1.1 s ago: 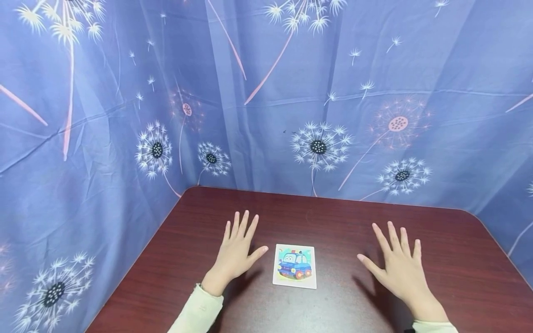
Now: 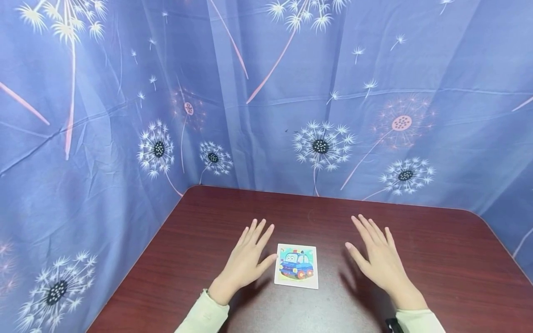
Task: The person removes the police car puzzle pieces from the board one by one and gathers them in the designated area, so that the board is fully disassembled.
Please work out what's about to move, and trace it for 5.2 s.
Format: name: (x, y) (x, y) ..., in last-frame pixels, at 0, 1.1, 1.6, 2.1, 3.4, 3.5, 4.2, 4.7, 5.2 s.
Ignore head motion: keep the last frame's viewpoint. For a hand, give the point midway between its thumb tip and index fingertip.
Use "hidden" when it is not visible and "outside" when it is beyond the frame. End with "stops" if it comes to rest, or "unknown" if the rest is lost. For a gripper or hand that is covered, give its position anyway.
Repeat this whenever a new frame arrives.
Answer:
left hand: (277, 241) (291, 261) (297, 270) (303, 278) unknown
right hand: (352, 231) (330, 222) (316, 223) (301, 231) (290, 249) stops

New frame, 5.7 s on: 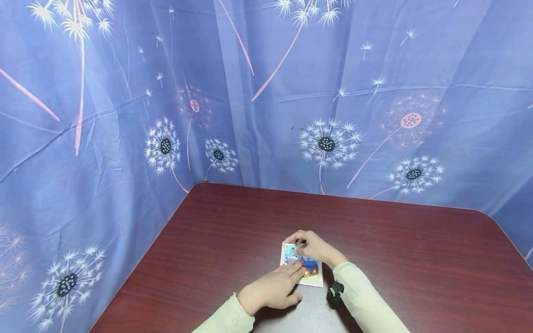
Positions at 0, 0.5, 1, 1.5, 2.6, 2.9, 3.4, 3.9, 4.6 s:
light blue-green corner puzzle piece: (290, 249) (289, 249) (289, 249) (292, 246) (322, 236) (331, 237) (338, 239) stops
right hand: (293, 247) (292, 247) (292, 248) (294, 245) (325, 232) (333, 233) (340, 236) stops

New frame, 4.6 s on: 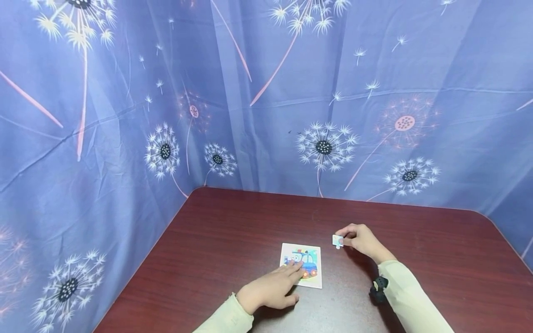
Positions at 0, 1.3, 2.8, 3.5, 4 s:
right hand: (342, 239) (316, 240) (300, 254) (302, 250) (303, 249)

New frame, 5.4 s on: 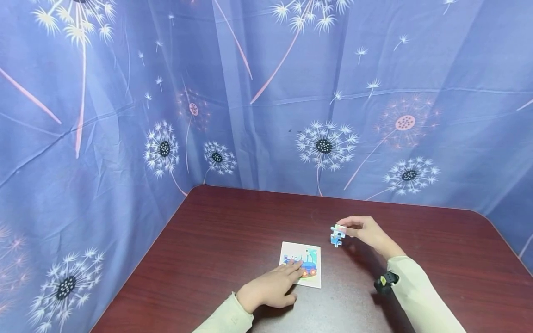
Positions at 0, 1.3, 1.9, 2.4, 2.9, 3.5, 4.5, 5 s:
puzzle piece with red siren: (339, 230) (353, 241) stops
right hand: (342, 228) (357, 240) (358, 240) (353, 233) (335, 233) (312, 249) (311, 259) (311, 259)

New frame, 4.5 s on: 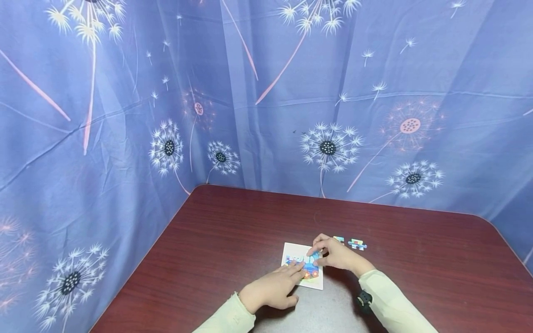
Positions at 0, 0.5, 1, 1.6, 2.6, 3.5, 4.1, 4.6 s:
turquoise corner puzzle piece: (315, 256) (315, 255) (314, 254) (314, 253) (326, 245) (361, 239) (377, 245) (377, 246)
right hand: (314, 260) (313, 260) (314, 255) (315, 252) (328, 242) (362, 236) (380, 243) (381, 245)

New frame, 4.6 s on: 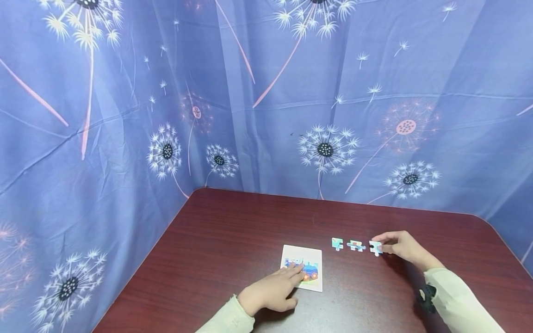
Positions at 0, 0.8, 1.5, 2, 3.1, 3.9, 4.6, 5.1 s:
right hand: (379, 246) (380, 248) (380, 247) (373, 237) (314, 242) (295, 256) (294, 261) (293, 261)

